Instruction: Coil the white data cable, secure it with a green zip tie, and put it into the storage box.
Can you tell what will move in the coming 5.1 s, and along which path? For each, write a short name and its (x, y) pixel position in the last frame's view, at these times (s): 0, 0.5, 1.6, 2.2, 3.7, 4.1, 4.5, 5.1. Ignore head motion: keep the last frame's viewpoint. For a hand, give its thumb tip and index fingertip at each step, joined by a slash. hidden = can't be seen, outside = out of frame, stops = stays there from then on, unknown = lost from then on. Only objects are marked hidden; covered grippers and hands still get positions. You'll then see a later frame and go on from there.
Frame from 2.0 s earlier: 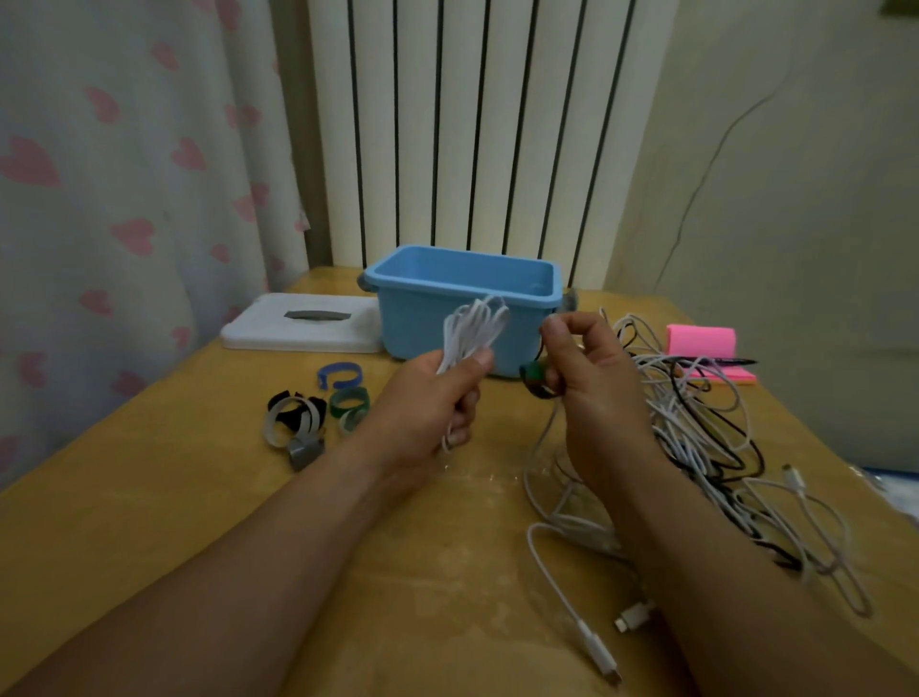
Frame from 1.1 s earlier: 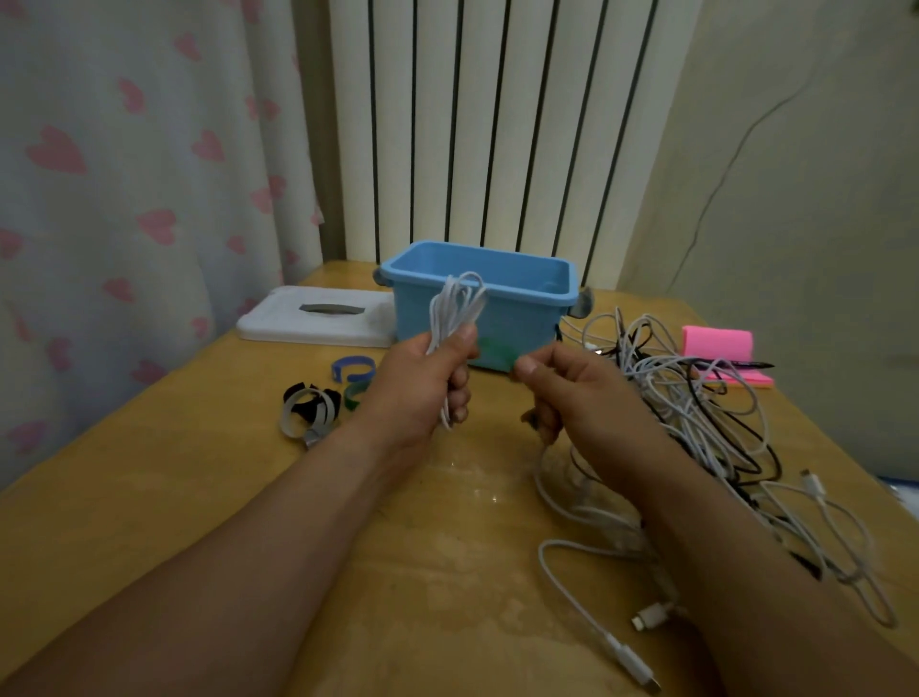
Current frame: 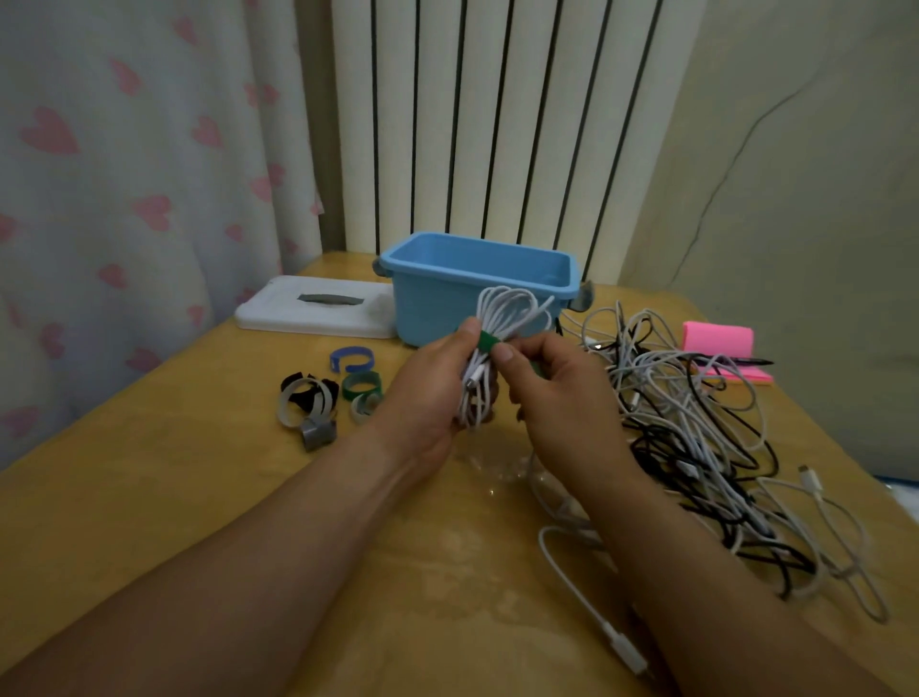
left hand: (472, 319)/(508, 339) (485, 324)/(513, 347) (481, 316)/(509, 354) (488, 320)/(512, 371) (488, 311)/(509, 384) (486, 316)/(520, 336) (495, 325)/(540, 360) (468, 338)/(464, 358)
right hand: (502, 347)/(498, 361) (493, 363)/(487, 338) (512, 347)/(511, 359) (510, 355)/(514, 353) (503, 354)/(518, 365) (513, 349)/(512, 358) (499, 345)/(497, 364) (495, 347)/(485, 329)

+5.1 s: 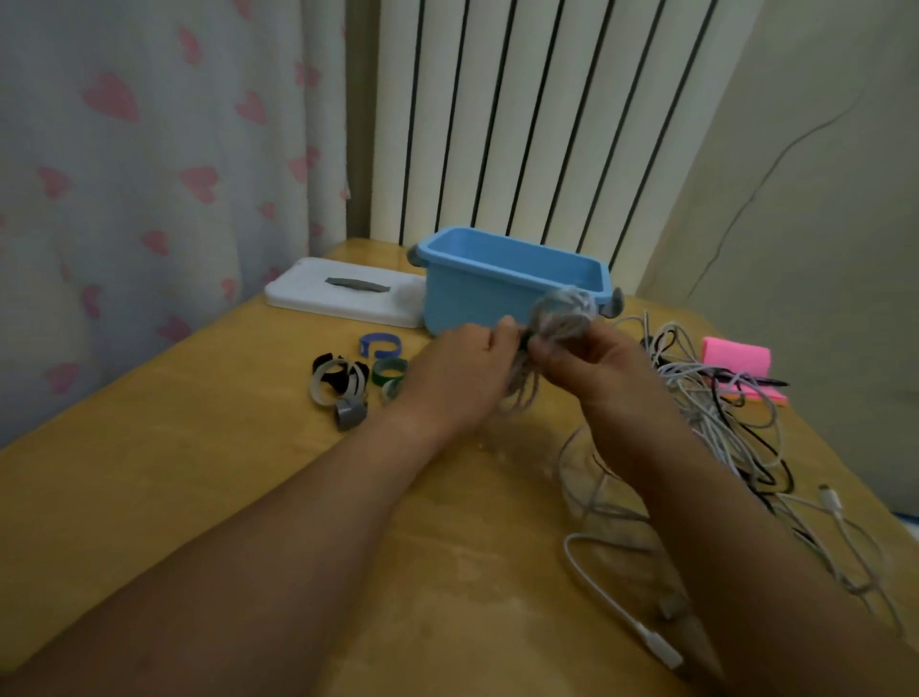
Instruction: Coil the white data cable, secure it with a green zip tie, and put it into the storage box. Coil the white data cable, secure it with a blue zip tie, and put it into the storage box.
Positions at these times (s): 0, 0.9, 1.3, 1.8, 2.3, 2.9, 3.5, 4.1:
white data cable: (543, 333) (535, 371) stops
green cable tie: (526, 341) (510, 353) (504, 358) stops
white data cable: (675, 607) (675, 607) (708, 591) (832, 440) (709, 269) (761, 16) (583, 155) (483, 356)
left hand: (508, 333)/(499, 353) (504, 339)/(511, 355) (667, 510)/(656, 520) (625, 487)/(615, 489) (698, 274)/(683, 257) (536, 117)/(556, 161) (499, 186)/(510, 189) (485, 279)/(500, 304)
right hand: (537, 344)/(526, 325) (591, 383)/(594, 390) (754, 574)/(710, 556) (844, 417)/(836, 431) (699, 252)/(697, 241) (842, 95)/(798, 109) (655, 195)/(648, 235) (502, 397)/(511, 407)

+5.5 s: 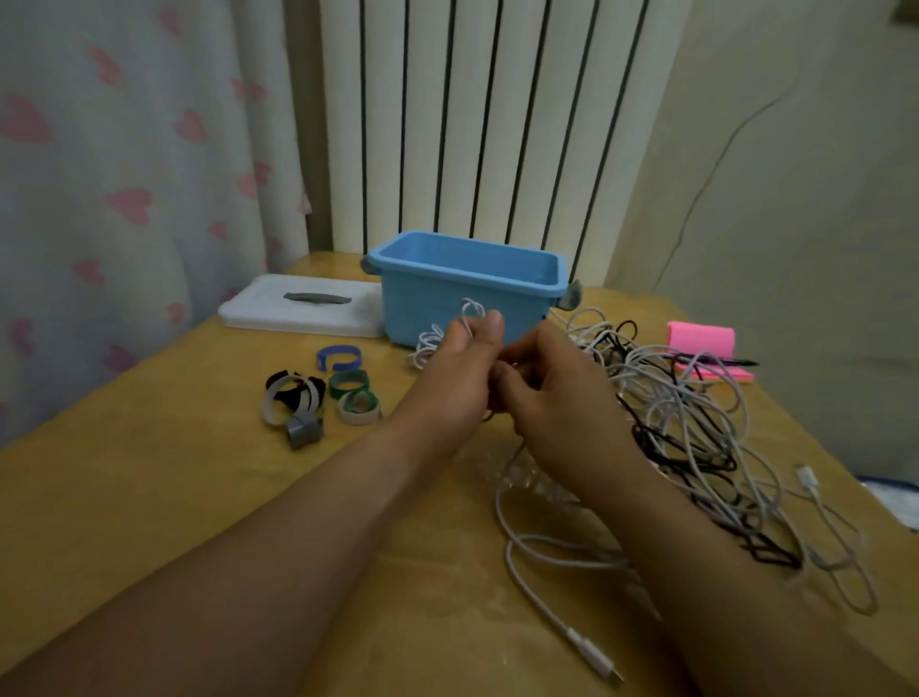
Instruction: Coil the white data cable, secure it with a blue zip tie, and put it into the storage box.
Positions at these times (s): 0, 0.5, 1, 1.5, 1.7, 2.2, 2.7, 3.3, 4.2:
white data cable: (474, 328) (427, 334) (421, 371) (516, 354) (504, 335) (447, 307) (476, 340) (460, 341) (474, 333)
left hand: (491, 313)/(510, 329) (414, 266)/(436, 284) (414, 258)/(426, 289) (522, 360)/(511, 393) (510, 337)/(509, 368) (463, 301)/(475, 332) (478, 309)/(509, 355) (480, 298)/(482, 340) (515, 312)/(522, 335)
right hand: (491, 364)/(503, 363) (499, 386)/(500, 369) (550, 364)/(558, 385) (549, 348)/(553, 353) (534, 352)/(544, 348) (530, 344)/(524, 359) (489, 366)/(510, 368) (514, 391)/(518, 386) (509, 360)/(514, 367)

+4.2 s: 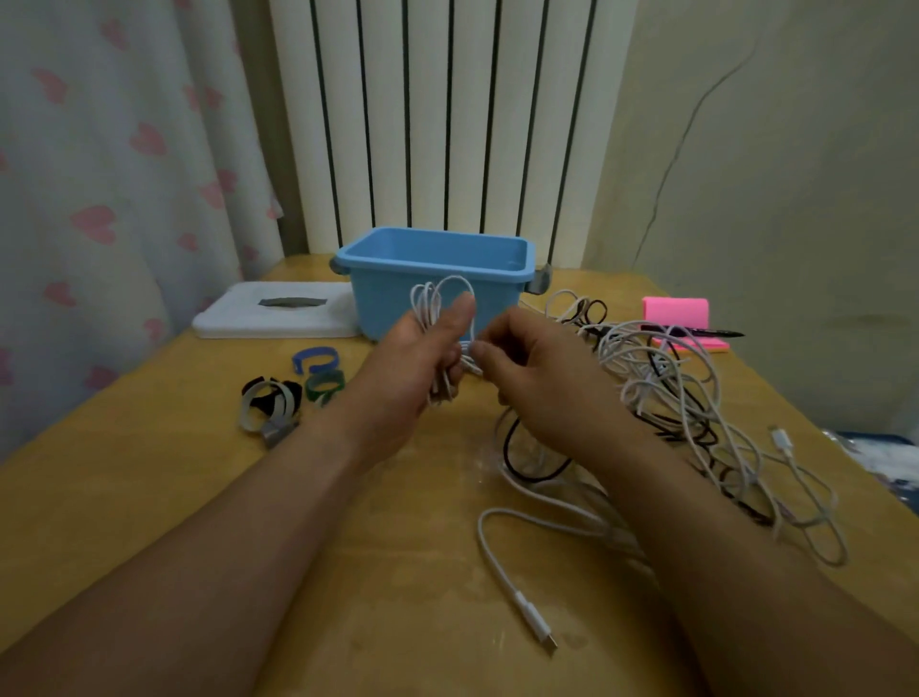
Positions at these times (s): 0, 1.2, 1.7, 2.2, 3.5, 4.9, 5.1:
white data cable: (438, 323) (477, 341) (183, 261) (237, 254) (473, 332) (469, 320) (481, 312)
blue cable tie: (316, 358) (316, 358) (316, 358) (292, 272) hidden (458, 327) (461, 327)
left hand: (475, 300)/(486, 322) (481, 345)/(467, 376) (217, 266)/(227, 282) (245, 259)/(290, 274) (457, 334)/(470, 369) (450, 300)/(470, 330) (459, 304)/(466, 333)
right hand: (475, 347)/(482, 355) (471, 316)/(488, 335) (351, 334)/(336, 333) (317, 288)/(322, 292) (470, 332)/(477, 364) (470, 335)/(467, 340) (481, 333)/(475, 334)

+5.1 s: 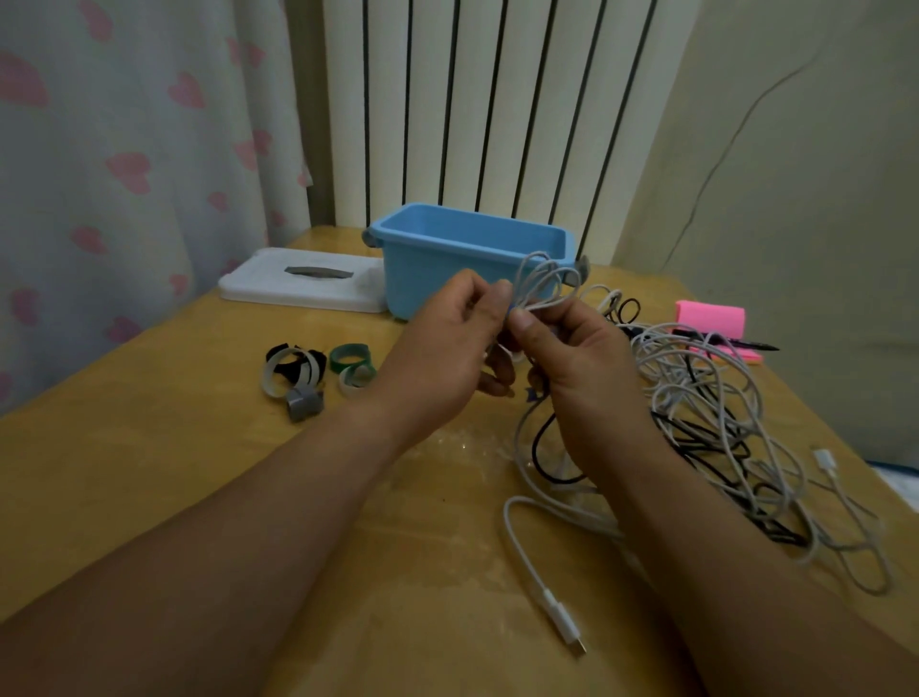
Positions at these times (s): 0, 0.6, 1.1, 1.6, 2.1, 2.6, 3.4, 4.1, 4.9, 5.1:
white data cable: (524, 297) (520, 305) (522, 307) (514, 317) (513, 314) (503, 302) (521, 300) (508, 304) (531, 311) (578, 277)
left hand: (503, 287)/(505, 318) (502, 295)/(507, 332) (512, 323)/(506, 333) (517, 335)/(505, 357) (507, 311)/(510, 355) (490, 286)/(509, 340) (504, 310)/(504, 319) (498, 297)/(507, 344) (475, 272)/(502, 331) (367, 237)/(394, 255)
right hand: (522, 319)/(515, 320) (524, 320)/(519, 327) (522, 324)/(518, 341) (524, 326)/(515, 346) (522, 323)/(516, 336) (513, 322)/(508, 333) (523, 322)/(509, 327) (513, 317)/(498, 320) (525, 305)/(510, 322) (571, 270)/(555, 277)

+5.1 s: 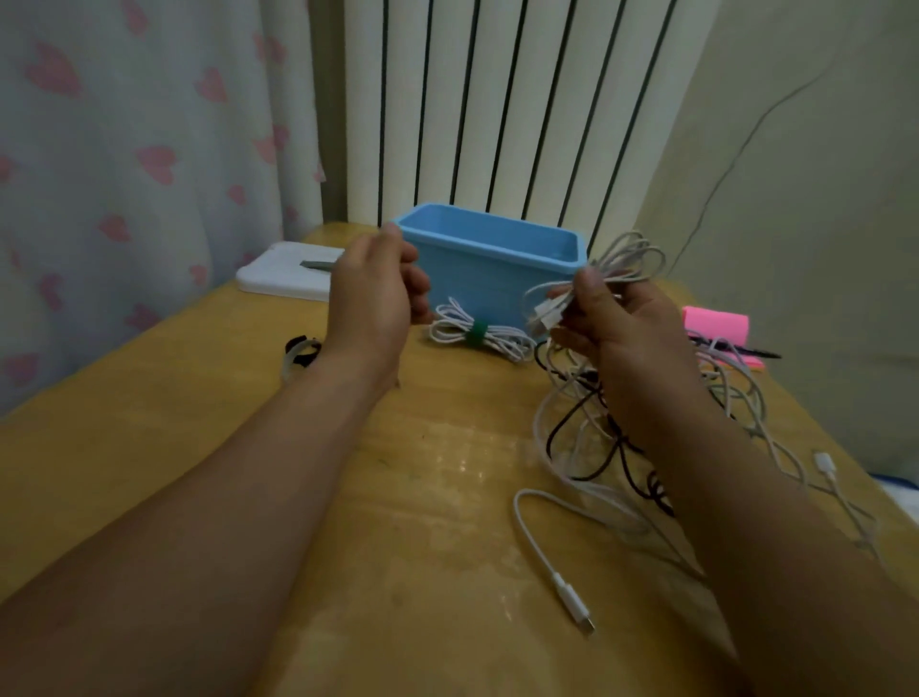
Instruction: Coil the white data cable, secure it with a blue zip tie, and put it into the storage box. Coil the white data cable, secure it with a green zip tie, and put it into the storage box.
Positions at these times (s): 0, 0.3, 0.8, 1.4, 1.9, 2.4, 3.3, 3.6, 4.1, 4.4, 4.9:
white data cable: (592, 280) (506, 295) (479, 346) (512, 357) stops
blue cable tie: (522, 321) (499, 331) (470, 344) (480, 347) (480, 347) (480, 347) (480, 347) (480, 347) (480, 347) hidden hidden
white data cable: (538, 493) (538, 493) (538, 493) (555, 447) (526, 374) (576, 359) (521, 304) (498, 307) (457, 356) (548, 358) (548, 353)
left hand: (391, 235)/(415, 253) (398, 247)/(418, 266) (443, 264)/(454, 292) (563, 423)/(531, 432) (525, 329)/(517, 356) (566, 397)/(566, 413) (478, 273)/(488, 315) (463, 269)/(495, 301) (422, 225)/(440, 259) (552, 324)/(541, 346) (561, 373)/(546, 394)
right hand: (588, 274)/(570, 280) (494, 288)/(512, 295) (493, 319)/(495, 301) (568, 367)/(559, 374) (523, 404)/(526, 438) (608, 284)/(592, 316) (546, 335)/(549, 339) (483, 372)/(505, 378) (545, 346)/(549, 336) (552, 353)/(568, 374) (562, 341)/(556, 357)

